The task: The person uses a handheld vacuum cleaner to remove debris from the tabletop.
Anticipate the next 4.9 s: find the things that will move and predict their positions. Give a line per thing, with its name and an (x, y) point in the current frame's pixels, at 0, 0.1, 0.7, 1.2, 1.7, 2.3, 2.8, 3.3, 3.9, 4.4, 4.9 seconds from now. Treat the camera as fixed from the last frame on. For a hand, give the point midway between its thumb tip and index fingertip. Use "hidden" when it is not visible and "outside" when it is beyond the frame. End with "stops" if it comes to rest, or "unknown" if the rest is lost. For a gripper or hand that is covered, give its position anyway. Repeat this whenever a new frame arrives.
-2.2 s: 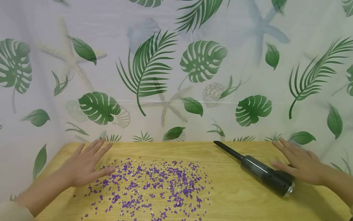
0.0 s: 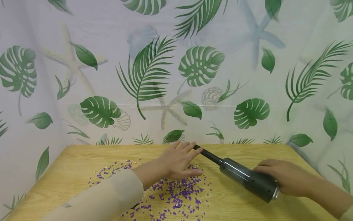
black handheld vacuum cleaner: (247, 177) (243, 178) (228, 187) (222, 166) (215, 153) (215, 149) (227, 145) (241, 138) (241, 141) (244, 146) (248, 149)
left hand: (205, 155) (207, 156) (202, 171) (193, 162) (188, 157) (194, 160) (202, 155) (205, 150) (205, 155) (207, 155) (210, 160)
right hand: (262, 172) (257, 173) (239, 182) (229, 169) (228, 163) (235, 157) (239, 150) (252, 141) (251, 146) (251, 151) (256, 154)

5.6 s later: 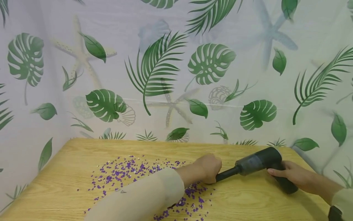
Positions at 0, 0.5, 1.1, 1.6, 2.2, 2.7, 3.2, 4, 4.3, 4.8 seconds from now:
black handheld vacuum cleaner: (258, 161) (265, 176) (251, 156) (232, 144) (224, 145) (215, 142) (217, 143) (236, 150) (239, 152) (230, 151)
left hand: (216, 172) (215, 182) (209, 159) (196, 149) (190, 152) (181, 151) (182, 152) (197, 160) (200, 163) (193, 163)

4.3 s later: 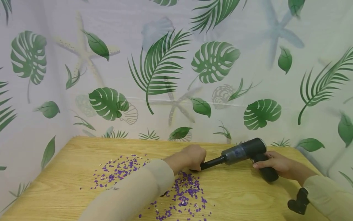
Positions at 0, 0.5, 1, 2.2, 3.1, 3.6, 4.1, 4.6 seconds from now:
black handheld vacuum cleaner: (243, 152) (233, 151) (244, 153) (247, 159) (239, 157) (253, 162) (258, 164) (262, 171)
left hand: (203, 162) (195, 162) (204, 165) (208, 174) (201, 173) (212, 178) (212, 182) (218, 193)
right hand: (251, 159) (243, 157) (253, 161) (257, 165) (247, 163) (261, 167) (266, 170) (272, 176)

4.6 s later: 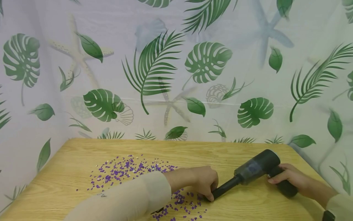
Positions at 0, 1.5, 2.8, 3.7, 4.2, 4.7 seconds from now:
black handheld vacuum cleaner: (256, 168) (227, 162) (236, 171) (216, 168) (225, 171) (236, 174)
left hand: (214, 190) (190, 184) (193, 194) (176, 197) unknown
right hand: (265, 172) (238, 166) (246, 174) (227, 171) unknown

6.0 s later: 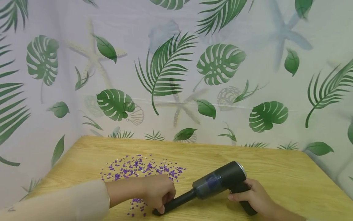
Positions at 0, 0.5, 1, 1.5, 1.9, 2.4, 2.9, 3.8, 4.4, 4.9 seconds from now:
black handheld vacuum cleaner: (217, 182) (231, 171) (235, 162) (239, 155) (231, 150) (220, 148) (210, 146) (192, 140) (170, 140) (156, 140)
left hand: (172, 201) (186, 178) (192, 163) (198, 155) (193, 153) (184, 154) (175, 152) (159, 145) (138, 150) (126, 154)
right hand: (230, 185) (241, 176) (244, 169) (246, 162) (240, 157) (229, 155) (219, 152) (202, 146) (183, 146) (173, 145)

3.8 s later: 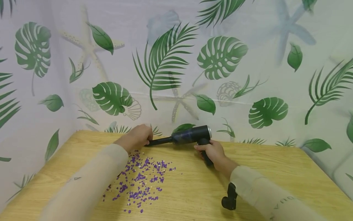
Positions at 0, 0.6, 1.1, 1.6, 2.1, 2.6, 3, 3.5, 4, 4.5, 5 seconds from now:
black handheld vacuum cleaner: (190, 136) (168, 136) (154, 135) (190, 135) (222, 145) (232, 156) (219, 153) (209, 149) (198, 146) (190, 145) (219, 150)
left hand: (157, 140) (135, 146) (123, 149) (156, 146) (183, 156) (187, 163) (178, 158) (169, 157) (160, 154) (155, 152) (177, 154)
right hand: (200, 142) (181, 141) (171, 140) (202, 141) (232, 150) (241, 162) (229, 160) (219, 156) (209, 152) (204, 150) (227, 157)

